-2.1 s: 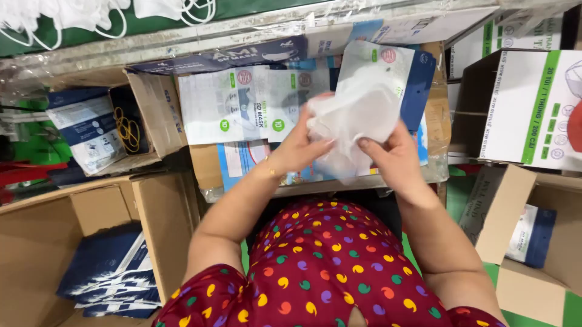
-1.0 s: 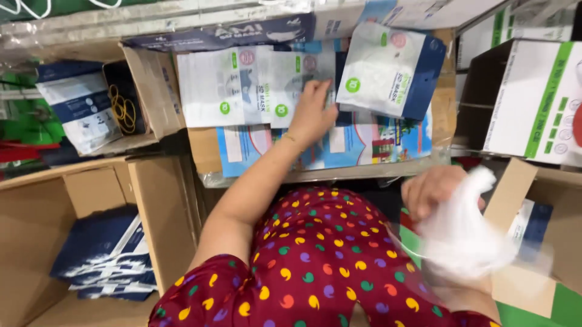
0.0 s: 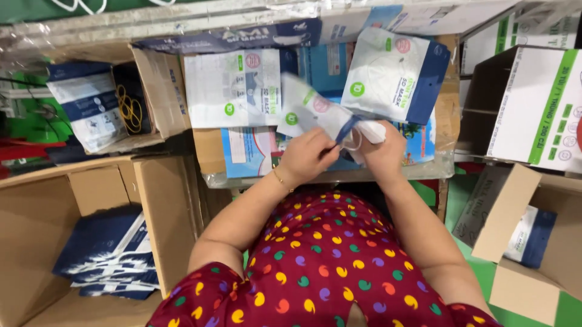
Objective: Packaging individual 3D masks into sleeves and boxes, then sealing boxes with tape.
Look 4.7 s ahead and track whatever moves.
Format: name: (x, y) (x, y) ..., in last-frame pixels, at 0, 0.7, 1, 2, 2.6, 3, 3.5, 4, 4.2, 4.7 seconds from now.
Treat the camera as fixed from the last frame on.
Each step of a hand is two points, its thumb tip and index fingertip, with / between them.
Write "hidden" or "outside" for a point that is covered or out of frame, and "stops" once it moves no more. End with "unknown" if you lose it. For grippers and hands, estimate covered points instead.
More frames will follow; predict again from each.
white and navy mask pouch: (318, 114) (324, 153) (342, 160) (397, 71) (402, 87) stops
bunch of white masks: hidden hidden hidden outside (331, 141) (338, 155) (343, 137) (325, 140) (351, 131) (343, 132)
white and navy mask pouch: (250, 88) (250, 88) (250, 88) (250, 88) (250, 88) (250, 88) (244, 86) (289, 97) (305, 125) (309, 155)
left hand: (334, 149)/(328, 146) (342, 147)/(340, 146) (341, 151)/(339, 143) outside (310, 156)/(316, 108) (318, 152)/(328, 125) (288, 99)/(281, 78) (309, 128)/(303, 129) (321, 146)/(312, 145) (316, 122)/(313, 117)
right hand: (357, 133)/(361, 126) (334, 168)/(335, 158) (348, 153)/(350, 141) (372, 99)/(394, 65) (335, 158)/(346, 127) (344, 162)/(342, 148) (356, 151)/(351, 133) (330, 144)/(333, 126) (338, 132)/(352, 120) (340, 153)/(340, 139)

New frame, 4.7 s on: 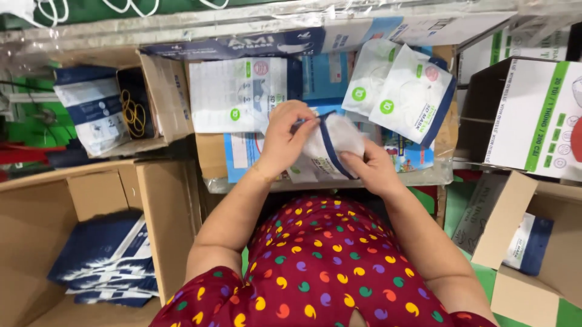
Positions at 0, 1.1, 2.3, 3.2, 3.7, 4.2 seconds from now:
white and navy mask pouch: (320, 153) (442, 95) outside (547, 224) stops
bunch of white masks: hidden hidden hidden outside (351, 15) (352, 127)
left hand: (321, 126)/(318, 121) (368, 78)/(353, 46) (401, 191)/(420, 161) outside (338, 34)/(342, 16) (329, 148)/(345, 106)
right hand: (342, 157)/(343, 143) (462, 101)/(450, 101) outside (560, 205)/(567, 204) (426, 128)/(439, 100) (351, 138)/(362, 113)

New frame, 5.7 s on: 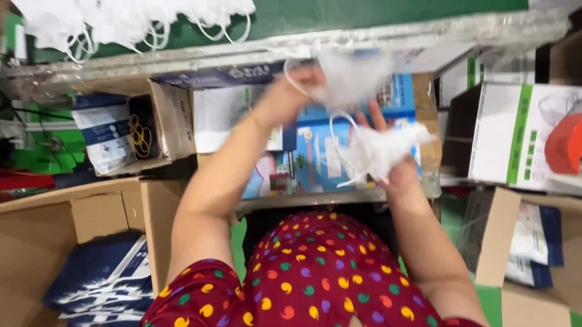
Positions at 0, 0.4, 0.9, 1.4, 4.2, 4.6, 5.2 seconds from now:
bunch of white masks: (380, 150) (329, 141) (385, 133) (321, 153) hidden hidden hidden
white and navy mask pouch: (255, 116) (255, 116) (258, 115) (281, 118) (360, 118) stops
bunch of white masks: hidden hidden hidden hidden hidden (289, 93) (313, 156)
left hand: (320, 86)/(326, 79) (314, 156)/(322, 118) (288, 125)/(284, 111) (306, 132)/(298, 131) (287, 32)/(277, 31) (274, 115)/(282, 104) (301, 173)/(284, 126)
right hand: (384, 142)/(370, 118) (329, 155)/(345, 121) (385, 137)/(382, 133) (329, 158)/(330, 134) unknown

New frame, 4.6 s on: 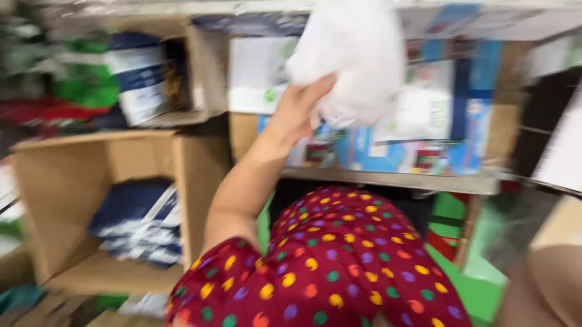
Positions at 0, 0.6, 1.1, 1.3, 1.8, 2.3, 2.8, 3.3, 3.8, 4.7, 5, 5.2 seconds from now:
bunch of white masks: (350, 59) (364, 138) (398, 154) (470, 156) (383, 109) (363, 130) (381, 127) hidden hidden hidden hidden hidden
white and navy mask pouch: (273, 73) (273, 73) (273, 73) (291, 77) (295, 77) (306, 78) (344, 127) (357, 159) (382, 161) (460, 80) stops
left hand: (329, 85)/(339, 72) (347, 156)/(339, 101) (335, 106)/(339, 83) (334, 91)/(330, 74) (332, 88)/(329, 77) (334, 83)/(331, 83) (362, 131)/(355, 131) (374, 147)/(376, 142) (374, 145)/(374, 137) (411, 70)/(409, 28) outside outside
right hand: (512, 208)/outside (368, 146)/(385, 120) (404, 160)/(392, 139) (432, 148)/(431, 133) (390, 134)/(381, 113) (374, 137)/(379, 114) (368, 151)/(366, 145) (374, 161)/(376, 161) (386, 152)/(388, 146) (412, 125)/(425, 95) (423, 117)/(427, 86) (413, 122)/(445, 83)

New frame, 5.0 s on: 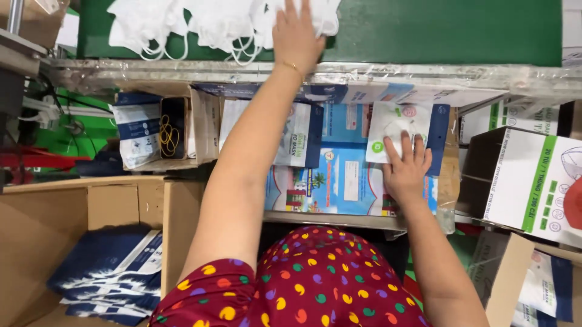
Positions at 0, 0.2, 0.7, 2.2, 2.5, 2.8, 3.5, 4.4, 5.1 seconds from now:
bunch of white masks: (305, 18) (327, 5) (340, 167) (334, 165) (329, 172) (349, 151) hidden hidden hidden
white and navy mask pouch: (296, 134) (296, 134) (296, 134) (282, 130) (290, 128) (306, 142) (330, 174) (417, 138) (417, 138)
bunch of white masks: (223, 23) (223, 23) (223, 23) (223, 23) (223, 23) (223, 23) (223, 23) hidden (335, 155)
left hand: (324, 35)/outside (314, 25)/outside (319, 184)/(312, 132) (310, 138)/(307, 127) (311, 140)/(306, 141) (325, 165)/(321, 163) (335, 159)/(331, 155) unknown
right hand: (385, 164)/(385, 139) (377, 168)/(398, 137) (352, 180)/(357, 166) (345, 191)/(336, 167) (339, 178)/(340, 165) (342, 152)/(351, 149) (346, 187)/(344, 186) (422, 150)/(445, 127) (353, 171)/(359, 151)

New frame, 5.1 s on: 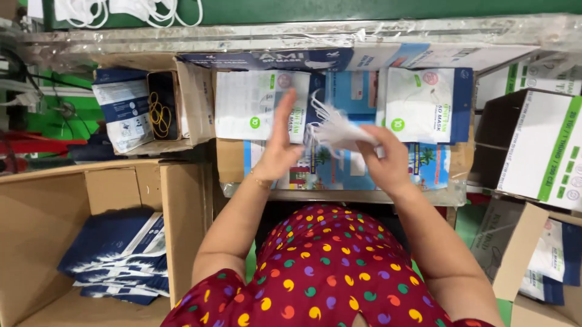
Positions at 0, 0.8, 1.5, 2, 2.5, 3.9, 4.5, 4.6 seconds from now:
bunch of white masks: (338, 130) (348, 137) (338, 141) (360, 137) (355, 145) hidden hidden hidden
white and navy mask pouch: (277, 106) (277, 106) (279, 102) (315, 115) (330, 163) (427, 102) stops
bunch of white masks: (150, 9) hidden hidden hidden hidden outside (343, 117) (348, 135)
left hand: (316, 150)/(302, 97) (331, 148)/(343, 115) (300, 107)/(298, 99) (328, 145)/(322, 143) (331, 135)/(329, 128) outside (323, 138)/(327, 124) (325, 149)/(327, 126)
right hand: (357, 144)/(363, 122) (347, 147)/(343, 131) (359, 161)/(346, 142) (355, 133)/(359, 126) (348, 163)/(345, 152) (429, 109)/(476, 78) (371, 141)/(394, 92) (356, 146)/(363, 120)

